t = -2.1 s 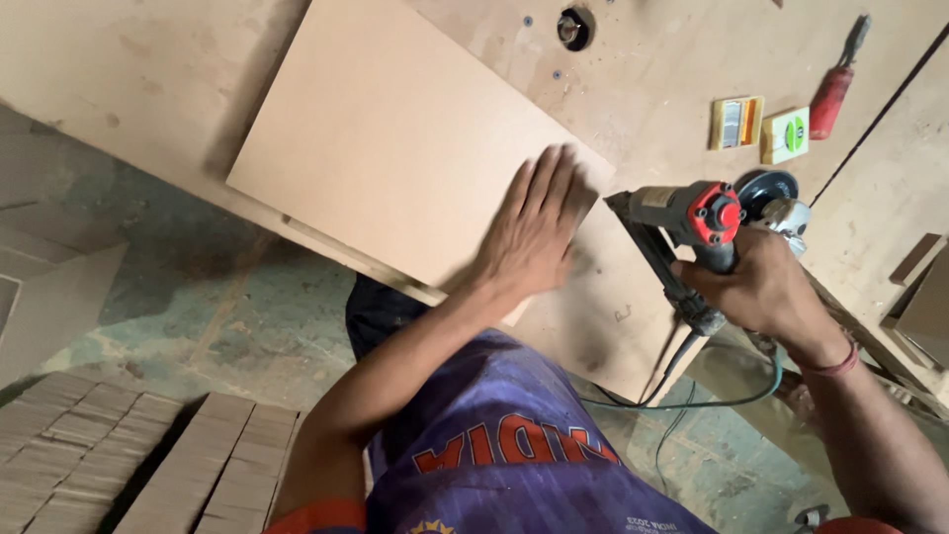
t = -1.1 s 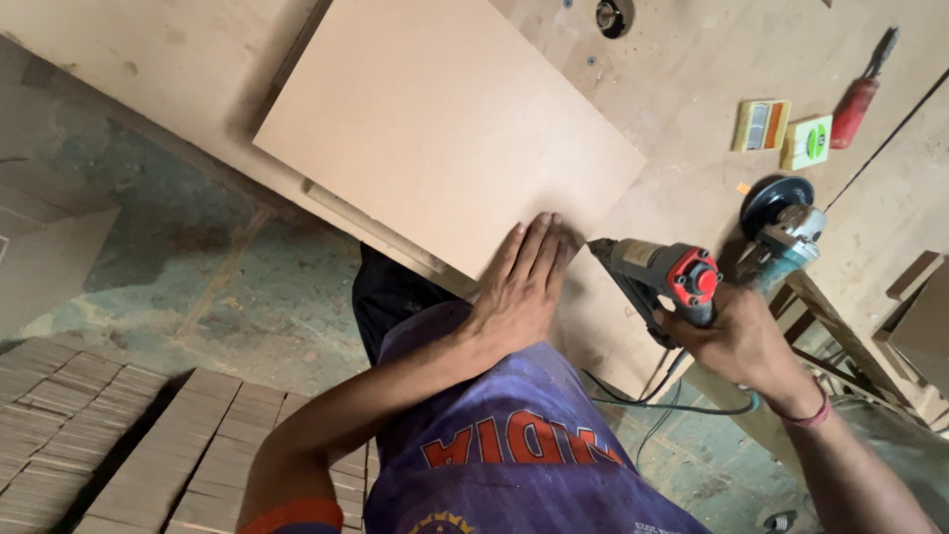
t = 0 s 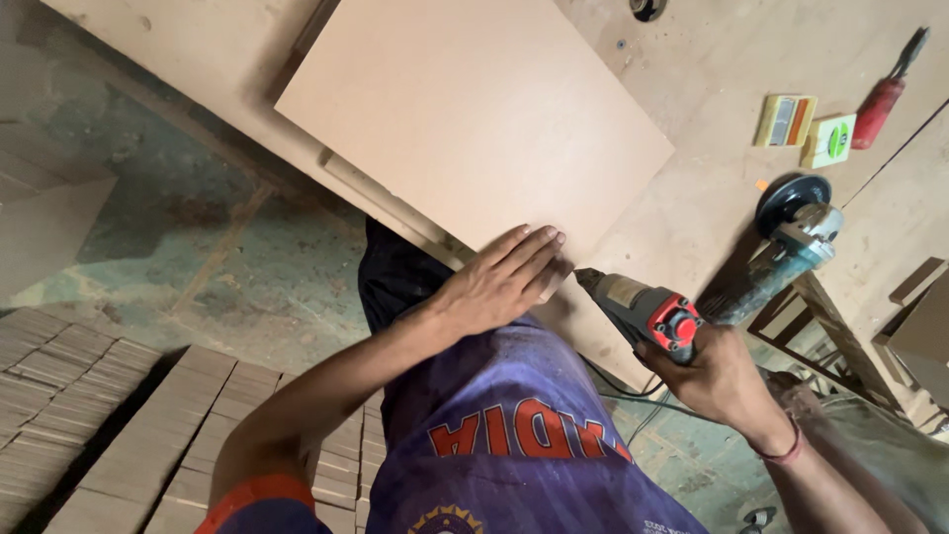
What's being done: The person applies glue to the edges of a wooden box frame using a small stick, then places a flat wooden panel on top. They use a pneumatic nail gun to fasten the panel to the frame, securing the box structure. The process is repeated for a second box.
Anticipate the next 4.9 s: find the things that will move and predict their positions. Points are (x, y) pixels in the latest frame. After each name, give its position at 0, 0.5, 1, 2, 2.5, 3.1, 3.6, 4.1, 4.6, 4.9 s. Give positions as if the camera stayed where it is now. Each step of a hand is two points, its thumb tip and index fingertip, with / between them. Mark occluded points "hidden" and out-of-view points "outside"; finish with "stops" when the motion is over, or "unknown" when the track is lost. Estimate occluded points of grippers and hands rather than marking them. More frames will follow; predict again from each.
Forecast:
wooden box: (472, 126) (465, 127) (461, 86) (433, 85) (441, 80) (433, 88) (438, 78) (437, 58) (437, 62) (440, 35)
red and grey pneumatic nail gun: (645, 316) (639, 313) (635, 308) (630, 134) (595, 120) (573, 89) (573, 84) (533, 48) (529, 49) (499, 21)
left hand: (543, 289)/(561, 252) (532, 280)/(544, 253) (552, 173)/(574, 117) (548, 100)/(561, 81) (522, 61)/(530, 50) (497, 43)/(504, 40) (493, 33)/(504, 25) outside outside outside
right hand: (644, 353)/(665, 353) (643, 350)/(668, 356) (622, 338)/(640, 343) (622, 130)/(601, 165) (588, 120)/(564, 156) (562, 88)/(541, 132) (555, 85)/(536, 123) (516, 46)/(502, 93) (510, 46)/(491, 99) (480, 19)/(464, 68)

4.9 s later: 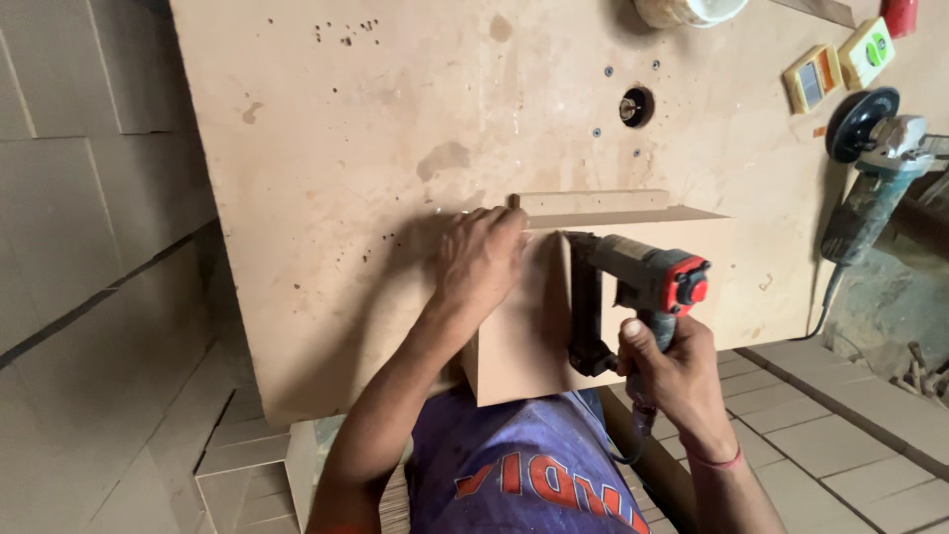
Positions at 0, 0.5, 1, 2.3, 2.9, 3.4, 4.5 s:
wooden box: (581, 304) (582, 306) (576, 304) (564, 288) (554, 295) (559, 294) (569, 302)
red and grey pneumatic nail gun: (635, 294) (624, 289) (589, 290) (600, 270) (594, 300) (585, 299) (580, 334)
left hand: (520, 235)/(520, 224) (515, 234)/(510, 224) (491, 245)/(486, 222) (485, 287)/(478, 271) (475, 314)/(467, 307) (474, 328)/(468, 324) (475, 366)/(469, 365)
right hand: (628, 317)/(629, 346) (611, 313)/(618, 345) (576, 320)/(586, 347) (602, 317)/(611, 300) (610, 345)/(595, 309) (596, 352)/(594, 329) (604, 387)/(581, 347)

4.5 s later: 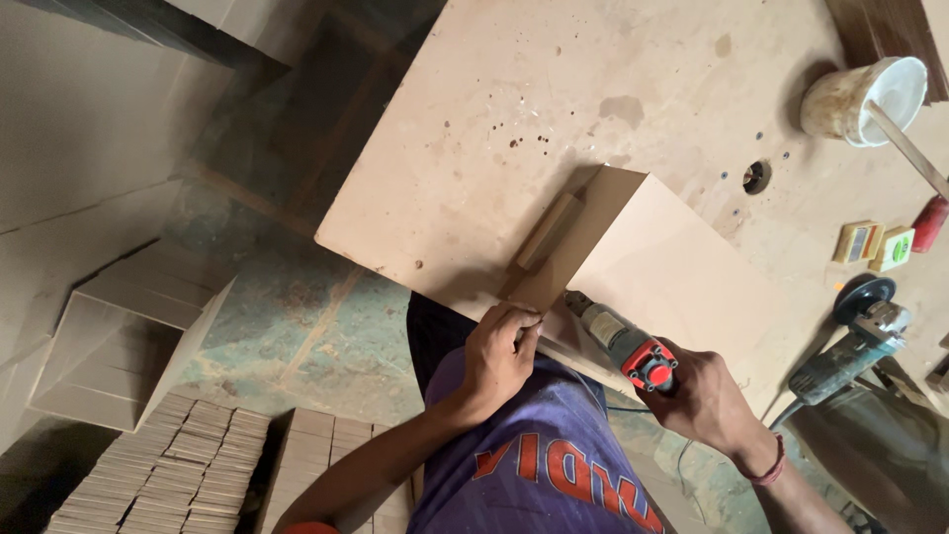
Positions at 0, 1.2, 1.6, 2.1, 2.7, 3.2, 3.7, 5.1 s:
wooden box: (667, 294) (654, 287) (647, 317) (558, 260) (630, 332) (751, 335) (732, 402) (690, 376)
red and grey pneumatic nail gun: (626, 344) (685, 347) (763, 357) (719, 313) (719, 303) stops
left hand: (536, 324)/(533, 319) (516, 298)/(509, 286) (536, 295)/(539, 264) (514, 207)/(511, 181) (587, 198)/(568, 165) (581, 240)/(563, 188) (734, 419)/(721, 308) (636, 368)/(625, 278)
right hand: (647, 390)/(638, 348) (688, 389)/(695, 383) (793, 383)/(804, 387) (768, 373)/(809, 379) (780, 409)/(787, 393) (819, 494)/(823, 430) (727, 471)/(726, 412) (746, 442)/(730, 390)

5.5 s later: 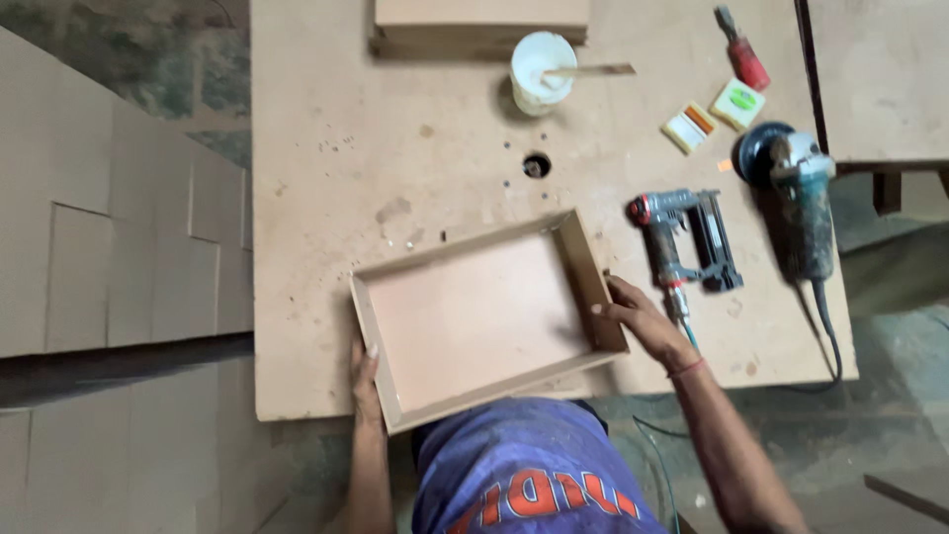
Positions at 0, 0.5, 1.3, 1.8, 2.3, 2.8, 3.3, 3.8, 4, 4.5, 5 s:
wooden box: (482, 319) (479, 326) (479, 319) (478, 315) (487, 333) (482, 328) (491, 324) (488, 330) (494, 324) (466, 312) (416, 293)
wooden glue stick: (590, 71) (571, 73) (574, 76) (626, 256) (619, 410) (604, 422) (529, 441) (421, 480) (449, 467) (499, 418) (547, 416)
left hand: (374, 352)/(375, 325) (371, 352)/(370, 326) (370, 351)/(365, 324) (370, 343)/(370, 319) (379, 359)/(380, 327) (376, 362)/(367, 330) (384, 363)/(369, 331) (373, 306)/(359, 274) (422, 285)/(413, 246) (392, 283)/(381, 286) (391, 376)/(380, 370)
right hand: (598, 305)/(592, 274) (563, 76)/(560, 70) (560, 81)/(561, 78) (631, 271)/(618, 266) (613, 418)/(622, 401) (598, 429)/(605, 417) (518, 467)/(518, 440) (438, 501)/(429, 464) (453, 473)/(455, 450) (495, 429)/(499, 402) (544, 418)/(554, 397)

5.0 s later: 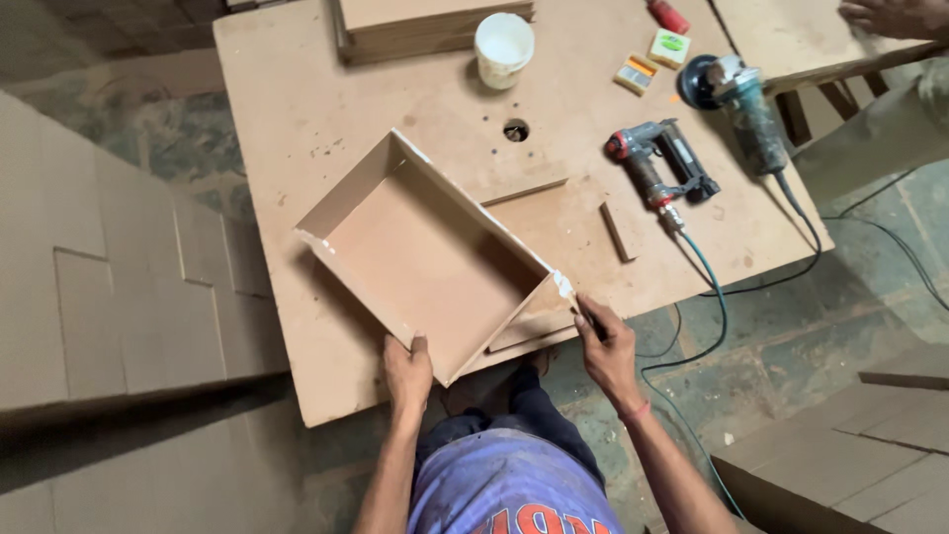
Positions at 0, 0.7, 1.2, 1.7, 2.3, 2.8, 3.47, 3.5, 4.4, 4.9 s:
wooden box: (423, 252) (434, 256) (432, 254) (428, 260) (454, 287) (487, 304) (491, 309) (492, 308) (478, 282) (478, 287)
wooden glue stick: (578, 307) (534, 353) (540, 352) (528, 369) (567, 219) (540, 29) (549, 51) (562, 57) (579, 362) (568, 363)
left hand: (421, 335)/(409, 337) (417, 328)/(395, 326) (357, 267)/(327, 262) (296, 209)/(304, 202) (309, 377)/(338, 354) (383, 367)/(396, 350) (383, 367)/(393, 353) (385, 367)/(394, 354) (384, 347)/(407, 332) (387, 349)/(412, 335)
right hand: (577, 316)/(579, 295) (557, 376)/(538, 352) (563, 372)/(546, 345) (526, 395)/(517, 367) (571, 229)/(559, 218) (523, 34)/(525, 39) (548, 49)/(549, 61) (566, 59)/(564, 71) (589, 366)/(580, 340) (581, 375)/(568, 350)

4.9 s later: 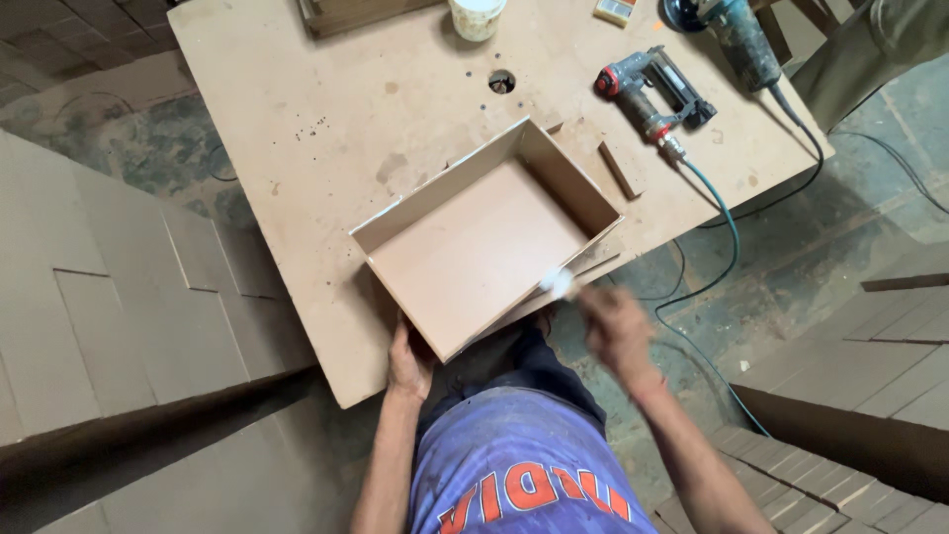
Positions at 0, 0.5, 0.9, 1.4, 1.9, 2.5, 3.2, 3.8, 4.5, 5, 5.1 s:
wooden box: (483, 237) (493, 230) (503, 227) (472, 230) (506, 223) (524, 226) stops
wooden glue stick: (586, 297) (547, 332) (494, 387) (614, 238) (645, 122) (636, 336) (593, 360) (550, 374) (632, 333) (623, 358) (590, 378)
left hand: (402, 313)/(424, 297) (410, 309)/(434, 293) (414, 302)/(437, 288) (331, 243)/(354, 229) (440, 322)/(448, 309) (474, 318)/(491, 311) (477, 319)/(494, 313) (472, 319)/(489, 316) (468, 318)/(485, 309) (471, 318)/(490, 313) (468, 314)/(483, 310)
right hand: (601, 307)/(585, 283) (540, 354)/(524, 325) (515, 389)/(488, 364) (615, 226)/(608, 212) (642, 146)/(632, 133) (626, 350)/(635, 326) (589, 381)/(590, 350) (560, 394)/(549, 359) (625, 351)/(621, 337) (623, 363)/(622, 338) (605, 381)/(598, 350)

